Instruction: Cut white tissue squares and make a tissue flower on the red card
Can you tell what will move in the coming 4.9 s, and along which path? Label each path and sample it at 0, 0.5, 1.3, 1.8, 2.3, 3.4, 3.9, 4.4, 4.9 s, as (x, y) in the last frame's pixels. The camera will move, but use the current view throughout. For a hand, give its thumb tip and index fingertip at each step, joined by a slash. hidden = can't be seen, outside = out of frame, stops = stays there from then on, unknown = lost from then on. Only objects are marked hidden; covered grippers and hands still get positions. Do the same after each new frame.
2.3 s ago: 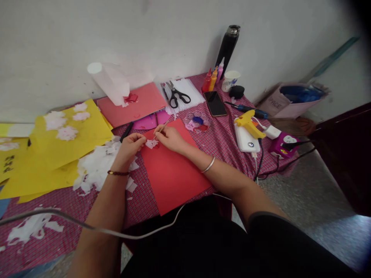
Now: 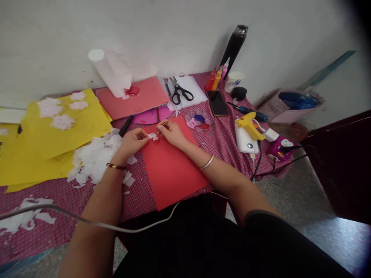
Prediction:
thin wooden stick: (163, 126) (163, 127) (168, 123) (172, 122) (172, 123) (172, 126) (169, 128) (173, 125) (176, 119)
white tissue square: hidden hidden hidden hidden hidden (142, 135) (144, 137) (160, 129) (160, 128)
left hand: (150, 139)/(146, 139) (149, 138)/(147, 140) (143, 133)/(142, 131) (106, 132)/(106, 132) (123, 136)/(124, 138) (145, 137)/(141, 136) (140, 133)/(143, 136) (159, 132)/(160, 133) (151, 130)/(151, 127)
right hand: (157, 125)/(158, 128) (157, 129)/(157, 132) (165, 120)/(165, 124) (164, 120)/(166, 127) (164, 121)/(167, 128) (159, 128)/(160, 129) (156, 130)/(156, 131) (169, 120)/(169, 121) (172, 115)/(170, 120)

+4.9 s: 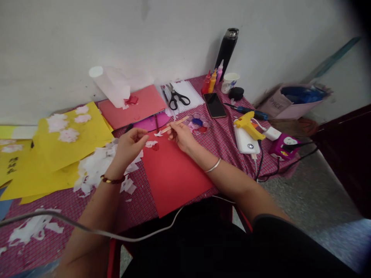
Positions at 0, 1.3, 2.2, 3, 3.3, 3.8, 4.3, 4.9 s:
thin wooden stick: (173, 125) (162, 129) (170, 128) (171, 128) (167, 131) (164, 134) (159, 141) (168, 126)
white tissue square: (158, 134) (153, 142) hidden hidden hidden hidden hidden hidden
white tissue square: hidden hidden hidden (121, 143) (144, 140) (140, 146) (141, 158) (147, 133)
white tissue square: hidden hidden hidden hidden (143, 150) (140, 155) (160, 184) (160, 184)
left hand: (149, 138)/(149, 134) (149, 142)/(148, 144) (125, 144)/(125, 144) (128, 146)/(128, 149) (145, 142)/(144, 143) (135, 140)/(138, 147) (142, 157)/(138, 157) (146, 132)/(147, 132)
right hand: (169, 122)/(168, 126) (156, 134)/(156, 138) (165, 127)/(165, 130) (163, 126)/(163, 130) (157, 132)/(155, 135) (155, 133)/(154, 136) (150, 144)/(150, 145) (161, 123)/(161, 124)

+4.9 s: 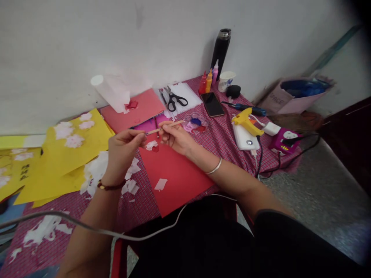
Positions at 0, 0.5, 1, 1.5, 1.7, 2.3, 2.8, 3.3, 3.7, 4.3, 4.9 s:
thin wooden stick: (166, 127) (169, 131) (166, 133) (163, 135) (161, 137) (165, 131) (167, 134) (168, 132) (167, 135) (161, 138) (163, 140)
white tissue square: (146, 134) (153, 143) (152, 144) (151, 144) (151, 144) hidden hidden hidden hidden hidden hidden
white tissue square: (161, 185) (161, 185) (161, 185) (161, 185) (161, 185) (161, 185) (162, 184) (148, 161) (139, 151) (140, 149) (149, 147)
left hand: (145, 134)/(146, 134) (150, 151)/(149, 151) (147, 147)/(148, 149) (149, 146)/(150, 149) (149, 145)/(150, 149) (143, 143)/(145, 147) (162, 182)/(167, 173) (150, 161)/(147, 158) (142, 150)/(139, 150) (133, 145)/(138, 147) (146, 152)/(147, 151)
right hand: (159, 124)/(159, 126) (164, 128)/(165, 132) (160, 134)/(161, 137) (158, 137)/(158, 141) (157, 138)/(157, 142) (159, 129)/(162, 134) (160, 132)/(162, 137) (161, 130)/(163, 135) (156, 135)/(158, 139) (153, 139)/(154, 142) (158, 135)/(156, 139)

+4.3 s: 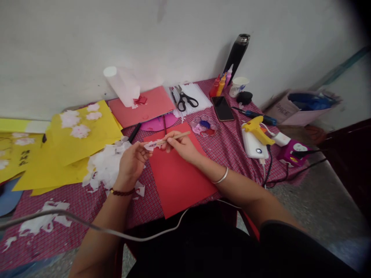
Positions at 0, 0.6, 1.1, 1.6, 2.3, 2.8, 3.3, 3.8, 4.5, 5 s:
thin wooden stick: (173, 137) (173, 139) (180, 129) (179, 130) (169, 135) (171, 134) (178, 131) (178, 133) stops
white tissue square: (150, 146) (158, 145) (160, 142) (162, 142) (159, 143) (159, 143) hidden hidden hidden hidden
white tissue square: (140, 189) (140, 189) (140, 189) (140, 189) (140, 189) (140, 189) (140, 189) (153, 186) (157, 144) (156, 145)
left hand: (143, 142)/(147, 144) (155, 150)/(156, 149) (155, 147)/(159, 145) (156, 145)/(157, 147) (157, 144)/(156, 145) (157, 146)/(157, 146) (145, 147)/(146, 145) (150, 189)/(148, 193) (157, 145)/(152, 145) (151, 145)/(144, 136)
right hand: (165, 137)/(164, 140) (168, 134)/(166, 137) (178, 126)/(176, 129) (174, 127)/(173, 131) (164, 137)/(163, 141) (165, 134)/(165, 138) (174, 129)/(173, 133) (173, 129)/(173, 134) (167, 136)/(168, 138) (169, 133)/(169, 135)

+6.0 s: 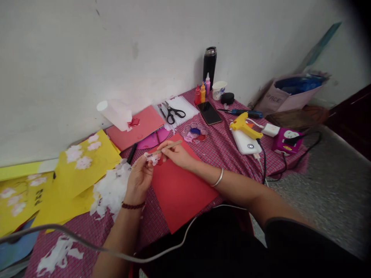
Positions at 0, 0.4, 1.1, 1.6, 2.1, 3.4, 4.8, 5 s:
white tissue square: hidden hidden hidden hidden hidden (141, 206) (151, 161) (151, 164)
left hand: (148, 155)/(146, 155) (156, 157)/(155, 154) (160, 160)/(156, 166) (152, 160)/(152, 163) (151, 160)/(152, 163) (134, 216)/(140, 207) (155, 165)/(153, 164) (147, 163)/(151, 164)
right hand: (159, 150)/(159, 150) (163, 140)/(164, 148) (166, 142)/(166, 146) (162, 148)/(163, 151) (160, 149)/(162, 154) (165, 141)/(168, 147) (157, 153)/(159, 157) (158, 150)/(160, 154)

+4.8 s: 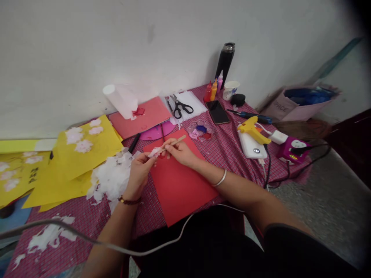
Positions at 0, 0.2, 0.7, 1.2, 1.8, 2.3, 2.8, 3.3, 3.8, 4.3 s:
thin wooden stick: (172, 144) (174, 141) (177, 138) (178, 134) (175, 135) (172, 138) (171, 139) (176, 136) (178, 136) (180, 135)
white tissue square: (155, 153) (155, 155) (160, 146) (162, 145) (161, 148) (159, 149) (160, 149) hidden hidden hidden
left hand: (159, 157)/(156, 156) (151, 154)/(154, 155) (159, 146)/(159, 144) (159, 145)/(158, 140) (156, 149)/(156, 151) (155, 150)/(155, 152) (155, 149)/(156, 151) (148, 142)/(151, 146) (137, 177)/(137, 177) (136, 167)/(137, 169)
right hand: (162, 145)/(164, 149) (164, 142)/(165, 146) (171, 133)/(169, 136) (172, 132)/(174, 137) (169, 138)/(171, 140) (167, 140)/(168, 142) (167, 141)/(167, 143) (171, 137)/(172, 139) (173, 138)/(174, 139) (174, 134)/(176, 136)

